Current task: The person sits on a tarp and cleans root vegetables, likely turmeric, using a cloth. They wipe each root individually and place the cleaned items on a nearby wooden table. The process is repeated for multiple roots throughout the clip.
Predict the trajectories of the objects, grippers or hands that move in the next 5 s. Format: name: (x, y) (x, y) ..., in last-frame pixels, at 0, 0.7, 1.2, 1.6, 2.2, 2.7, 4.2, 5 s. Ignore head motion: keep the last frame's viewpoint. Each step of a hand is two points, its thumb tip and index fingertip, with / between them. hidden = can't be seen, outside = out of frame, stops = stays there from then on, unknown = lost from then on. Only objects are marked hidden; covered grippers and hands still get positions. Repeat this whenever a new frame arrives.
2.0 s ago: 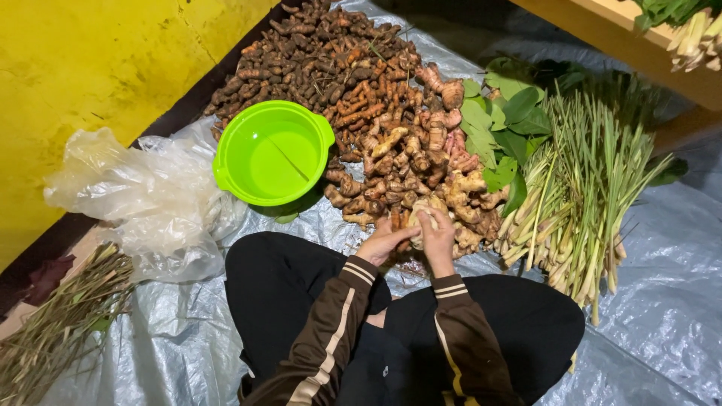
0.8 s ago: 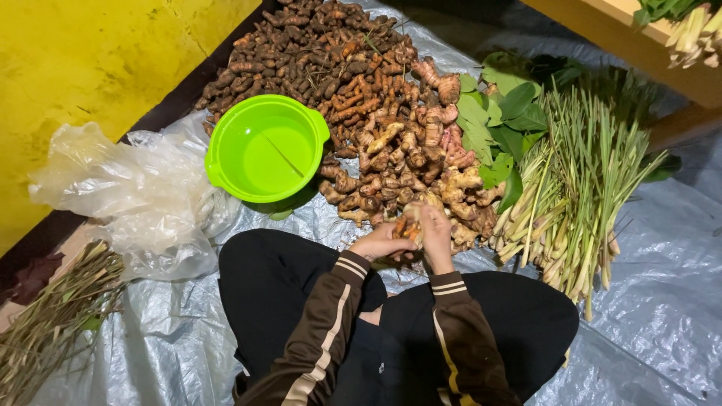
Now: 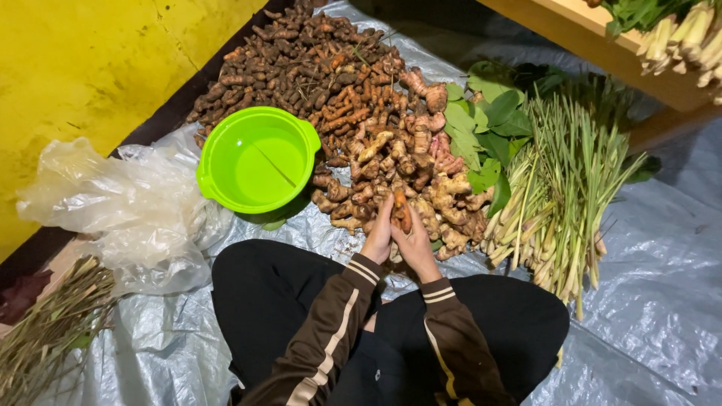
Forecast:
beige cloth: (396, 253) (396, 253) (396, 253) (396, 253) (396, 253) (396, 253) (394, 219) (394, 228)
bunch of orange turmeric roots: (400, 210) (439, 165) (517, 102) outside outside outside stops
left hand: (398, 191)/(397, 192) (435, 158)/(429, 152) (494, 123)/(492, 102) (573, 36)/(568, 4) outside (533, 31)/outside (377, 236)/(357, 205) (390, 233)/(380, 207)
right hand: (390, 224)/(403, 198) (428, 180)/(445, 158) (522, 102)/(521, 92) (590, 2)/outside outside (605, 0)/outside (405, 221)/(400, 211) (401, 231)/(399, 221)

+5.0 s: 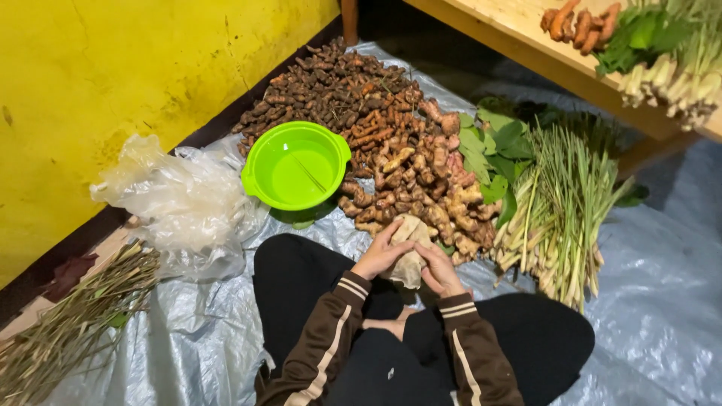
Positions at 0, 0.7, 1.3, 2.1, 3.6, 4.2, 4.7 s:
beige cloth: (408, 248) (421, 221) (416, 219) (416, 215) (433, 225) (418, 250) (421, 254)
bunch of orange turmeric roots: hidden hidden hidden (368, 134) (403, 221) (409, 264) (406, 252)
left hand: (412, 243)/(402, 220) (382, 152)/(373, 129) (366, 149)/(363, 141) (379, 140)/(365, 130) (405, 199)/(409, 203) (417, 228)/(423, 231) (426, 242)/(426, 235)
right hand: (419, 247)/(416, 238) (437, 208)/(429, 201) (420, 209)/(426, 206) (421, 201)/(428, 204) (460, 221)/(462, 215) (416, 248)/(418, 226) (439, 239)/(435, 238)

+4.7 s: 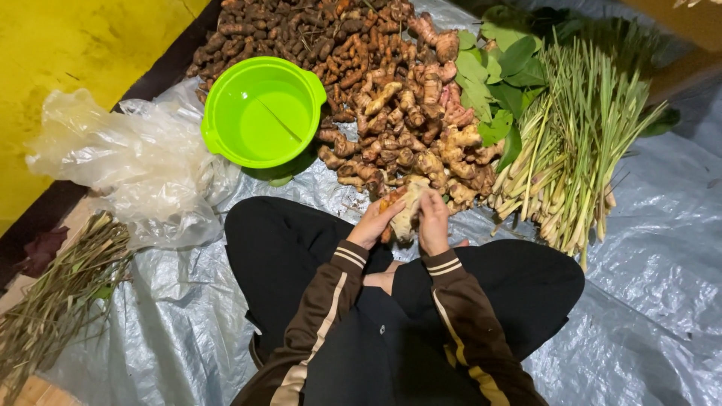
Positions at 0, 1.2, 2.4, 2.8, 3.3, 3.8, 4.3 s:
beige cloth: (408, 208) (422, 196) (415, 199) (394, 192) (404, 215) (413, 208) (413, 190)
bunch of orange turmeric roots: (388, 212) (387, 205) (388, 204) (380, 187) (386, 185) (386, 188) (393, 205)
left hand: (409, 201)/(409, 191) (391, 189)/(392, 192) (390, 188)/(391, 186) (374, 173)/(384, 168) (390, 180)/(374, 166) (395, 181)/(374, 173) (391, 185)/(397, 182)
right hand: (426, 194)/(421, 193) (440, 188)/(435, 179) (430, 190)/(428, 180) (385, 213)/(385, 194) (413, 191)/(406, 185) (422, 188)/(420, 184) (417, 190)/(422, 177)

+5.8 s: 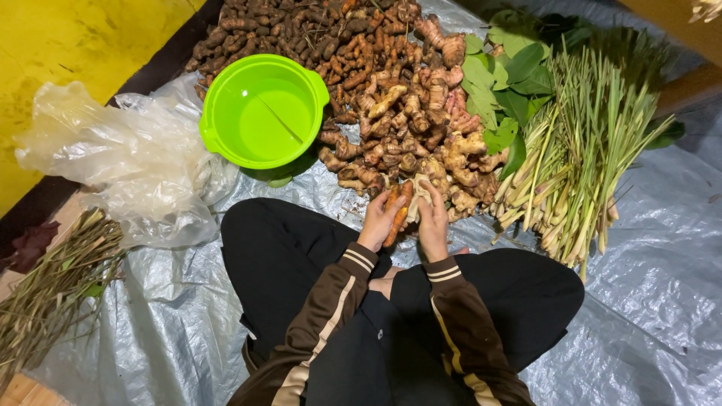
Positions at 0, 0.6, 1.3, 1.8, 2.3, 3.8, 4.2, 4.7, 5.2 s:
beige cloth: (420, 197) (424, 198) (426, 196) (420, 198) (421, 201) (404, 209) (411, 204) (404, 210) (398, 216)
bunch of orange turmeric roots: (397, 212) (400, 213) (401, 214) (398, 215) (397, 215) (387, 209) (385, 208) (387, 190) (421, 164)
left hand: (404, 195)/(401, 190) (405, 200)/(402, 190) (410, 205)/(404, 193) (405, 203)/(399, 191) (408, 204)/(403, 191) (390, 184)/(396, 188) (385, 181)/(398, 190) (378, 167)/(389, 170) (406, 161)/(400, 152)
right hand: (419, 197)/(423, 179) (421, 204)/(436, 181) (422, 207)/(436, 187) (416, 202)/(430, 183) (423, 200)/(435, 184) (397, 202)/(406, 186) (418, 195)/(422, 190) (379, 216)/(390, 195) (428, 184)/(437, 163)

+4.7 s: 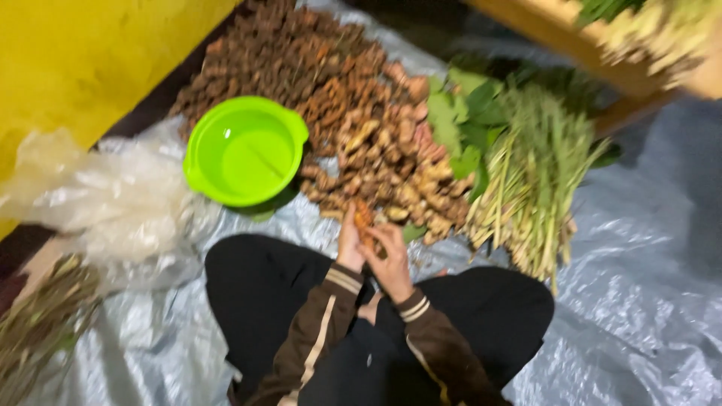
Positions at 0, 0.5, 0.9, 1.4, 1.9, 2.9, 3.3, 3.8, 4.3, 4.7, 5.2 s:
beige cloth: (383, 242) (378, 248) (378, 248) (378, 248) (378, 248) (378, 248) (378, 248) (378, 248) (373, 247) (391, 232) (394, 153)
bunch of orange turmeric roots: (364, 223) (395, 197) (428, 150) (506, 36) outside outside outside stops
left hand: (355, 202)/(366, 205) (379, 195)/(373, 187) (419, 146)/(414, 134) (517, 36)/(494, 20) (467, 66)/(468, 56) (428, 112)/(430, 100) (385, 127)/(386, 117) (348, 191)/(349, 185) (333, 212)/(331, 206) (346, 203)/(344, 198) (357, 139)/(354, 135)
right hand: (359, 247)/(367, 227) (401, 214)/(408, 195) (426, 167)/(443, 145) (493, 52)/(519, 26) outside outside (482, 56)/(479, 50) (391, 222)/(394, 223) (378, 250)/(380, 245) (413, 220)/(412, 212) (396, 157)/(397, 141)

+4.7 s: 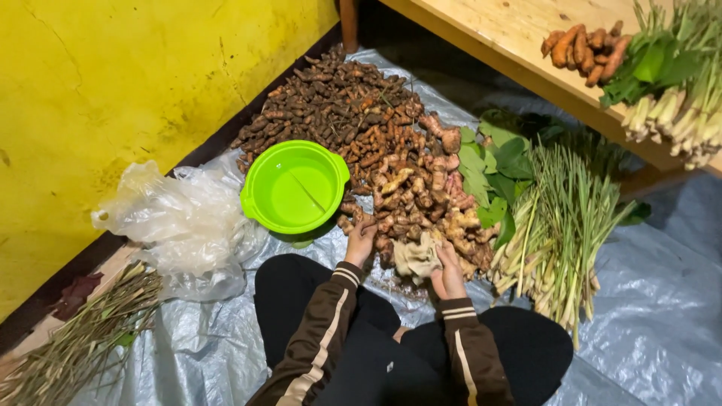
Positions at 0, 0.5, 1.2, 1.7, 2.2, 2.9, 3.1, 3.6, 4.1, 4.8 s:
beige cloth: (416, 257) (426, 183) (423, 196) (408, 211) (419, 213) (428, 220) (425, 223) (426, 223) (433, 228) (418, 223)
small orange turmeric root: hidden hidden (385, 177) (381, 205) (391, 212) (413, 231) (410, 225) (411, 232) (405, 228) (397, 222)
left hand: (376, 226)/(374, 220) (391, 167)/(389, 162) (389, 179)/(389, 176) (381, 209)/(381, 201) (389, 217)/(387, 209) (410, 240)/(409, 227) (402, 232)/(404, 223) (412, 232)/(411, 230) (378, 215)/(366, 200) (397, 222)/(398, 215)
right hand: (439, 248)/(438, 241) (427, 188)/(429, 173) (422, 196)/(423, 183) (408, 225)/(407, 204) (424, 208)/(429, 204) (427, 210)/(429, 211) (431, 209)/(429, 208) (422, 217)/(426, 213) (435, 220)/(436, 218) (409, 220)/(416, 217)

